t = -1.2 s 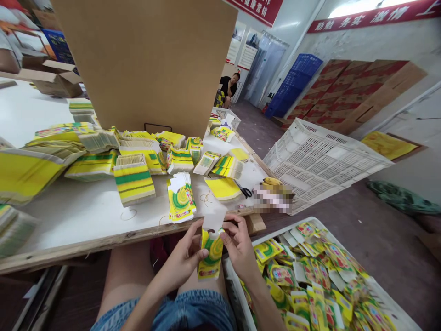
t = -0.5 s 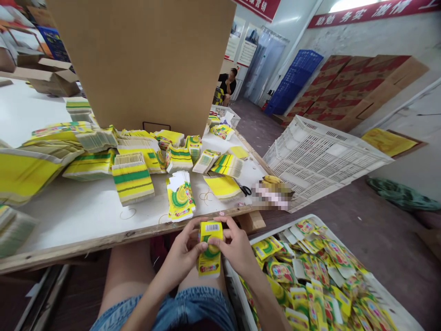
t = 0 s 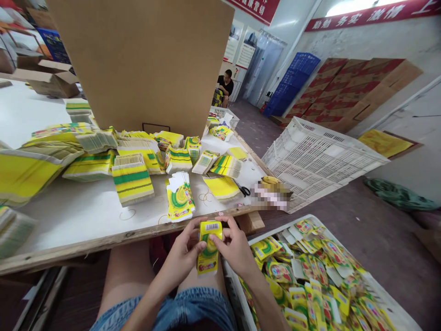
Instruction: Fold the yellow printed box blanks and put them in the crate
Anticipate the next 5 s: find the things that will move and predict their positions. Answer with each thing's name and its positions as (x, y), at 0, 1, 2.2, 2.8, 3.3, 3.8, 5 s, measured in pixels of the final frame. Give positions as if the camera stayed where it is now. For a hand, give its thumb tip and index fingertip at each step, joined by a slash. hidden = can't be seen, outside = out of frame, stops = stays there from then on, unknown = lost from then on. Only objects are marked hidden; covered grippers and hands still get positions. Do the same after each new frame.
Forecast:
yellow printed box blank: (180, 197) (180, 198) (199, 227) (203, 225) (208, 237) (214, 256) (209, 246)
left hand: (209, 240)/(208, 217) (183, 218)/(186, 208) (198, 234)/(207, 221) (200, 228)/(190, 213) (204, 237)/(202, 214) (213, 255)/(208, 238) (211, 243)/(210, 221)
right hand: (213, 235)/(215, 221) (229, 237)/(230, 235) (208, 230)/(206, 227) (209, 229)/(214, 216) (213, 239)/(216, 217) (220, 230)/(216, 238) (211, 240)/(213, 224)

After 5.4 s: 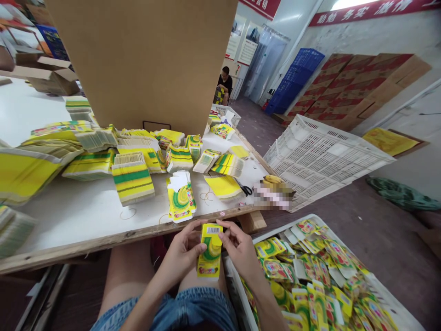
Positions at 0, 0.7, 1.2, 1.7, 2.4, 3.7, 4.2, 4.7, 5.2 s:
yellow printed box blank: (181, 197) (181, 197) (217, 209) (197, 233) (202, 231) (212, 255) (209, 251) stops
left hand: (210, 244)/(209, 222) (183, 219)/(185, 207) (203, 242)/(214, 230) (194, 242)/(205, 227) (201, 230)/(194, 215) (210, 249)/(207, 223) (208, 243)/(209, 225) (207, 245)/(210, 223) (207, 243)/(207, 222)
right hand: (219, 233)/(215, 222) (231, 253)/(229, 248) (220, 221)/(218, 220) (209, 233)/(209, 231) (209, 232)/(210, 230) (222, 232)/(218, 234) (225, 235)/(214, 229) (213, 238)/(215, 225) (212, 239)/(211, 224)

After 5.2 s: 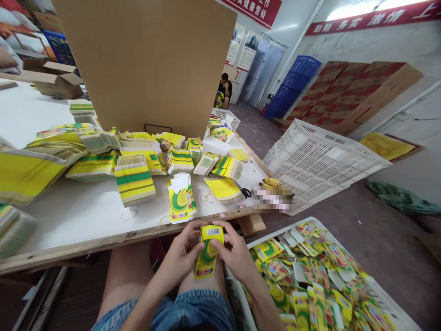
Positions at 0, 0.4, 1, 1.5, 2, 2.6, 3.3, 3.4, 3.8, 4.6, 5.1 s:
yellow printed box blank: (208, 250) (208, 249) (210, 250) (209, 249) (208, 250) (208, 249) (243, 242) (248, 241) (268, 238) stops
yellow printed box blank: (182, 199) (182, 199) (182, 199) (182, 199) (182, 199) (182, 199) (182, 199) (180, 199) (181, 196) (209, 237) (211, 233)
left hand: (207, 243)/(208, 223) (207, 241)/(207, 222) (208, 241)/(207, 226) (208, 242)/(207, 226) (208, 242)/(207, 228) (207, 235)/(208, 228) (183, 221)/(184, 208) (182, 222)/(185, 212) (173, 221)/(179, 211) (206, 239)/(213, 224) (207, 234)/(198, 216)
right hand: (213, 240)/(212, 224) (212, 240)/(211, 224) (215, 236)/(213, 223) (212, 240)/(212, 225) (218, 231)/(214, 225) (215, 230)/(213, 221) (263, 225)/(261, 221) (245, 226)/(242, 223) (214, 225)/(208, 228) (212, 238)/(211, 232) (214, 236)/(215, 232)

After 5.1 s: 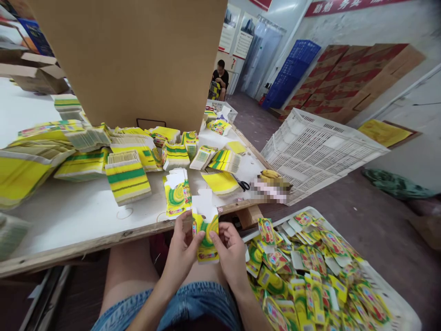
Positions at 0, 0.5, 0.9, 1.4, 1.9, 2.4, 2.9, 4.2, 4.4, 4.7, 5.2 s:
yellow printed box blank: (206, 231) (211, 248) (211, 248) (213, 250) (210, 248) (208, 247) (213, 252) hidden hidden hidden hidden
left hand: (204, 230)/(195, 212) (211, 247)/(206, 232) (211, 244)/(206, 214) (211, 244)/(213, 224) (211, 243)/(213, 221) (209, 239)/(210, 219) (212, 243)/(211, 226) (231, 253)/(226, 234) (230, 255)/(225, 237) (203, 237)/(203, 226) (171, 220)/(173, 205)
right hand: (211, 232)/(213, 227) (218, 236)/(216, 227) (221, 230)/(219, 226) (224, 230)/(214, 227) (216, 235)/(215, 224) (215, 235)/(214, 223) (218, 230)/(214, 225) (339, 321)/outside (328, 307)/(331, 305) (251, 254)/(247, 249) (179, 208)/(190, 196)

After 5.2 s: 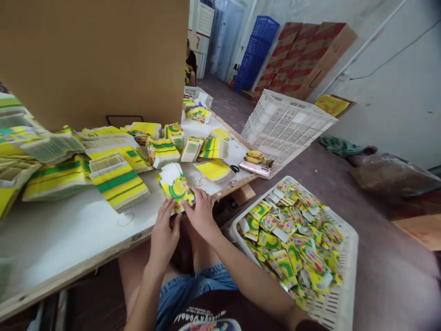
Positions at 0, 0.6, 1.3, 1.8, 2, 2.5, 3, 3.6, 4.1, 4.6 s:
yellow printed box blank: (176, 188) (178, 180) (178, 181) (178, 182) (179, 182) (179, 188) (187, 185) (206, 223) (214, 234) (233, 262)
left hand: (180, 214)/(178, 200) (182, 214)/(184, 199) (192, 206)/(184, 197) (191, 209)/(183, 200) (190, 208)/(183, 199) (178, 201)/(177, 196) (178, 193)/(177, 196) (213, 230)/(215, 217) (219, 241)/(200, 217) (240, 267)/(223, 228)
right hand: (184, 202)/(191, 188) (185, 195)/(190, 189) (188, 192)/(188, 189) (193, 196)/(189, 194) (193, 198)/(190, 194) (196, 192)/(193, 194) (206, 199)/(204, 200) (216, 233)/(213, 226) (223, 243)/(223, 224) (243, 244)/(236, 242)

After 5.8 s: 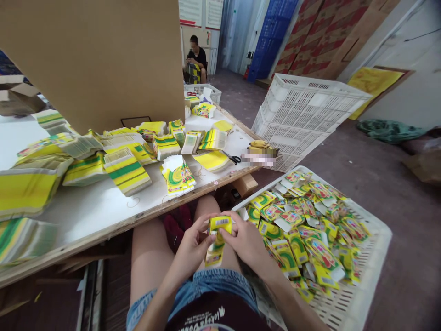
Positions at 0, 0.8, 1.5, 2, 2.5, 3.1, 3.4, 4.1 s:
yellow printed box blank: (178, 175) (178, 175) (192, 199) (206, 226) (213, 238) (219, 246) (219, 242) (207, 242)
left hand: (219, 235)/(218, 216) (193, 202)/(188, 192) unknown
right hand: (223, 230)/(219, 218) (273, 229)/(263, 225) (219, 213)/(220, 198) (211, 230)/(207, 225) (221, 231)/(217, 213) (224, 228)/(224, 217) (227, 224)/(228, 212) (216, 234)/(215, 222)

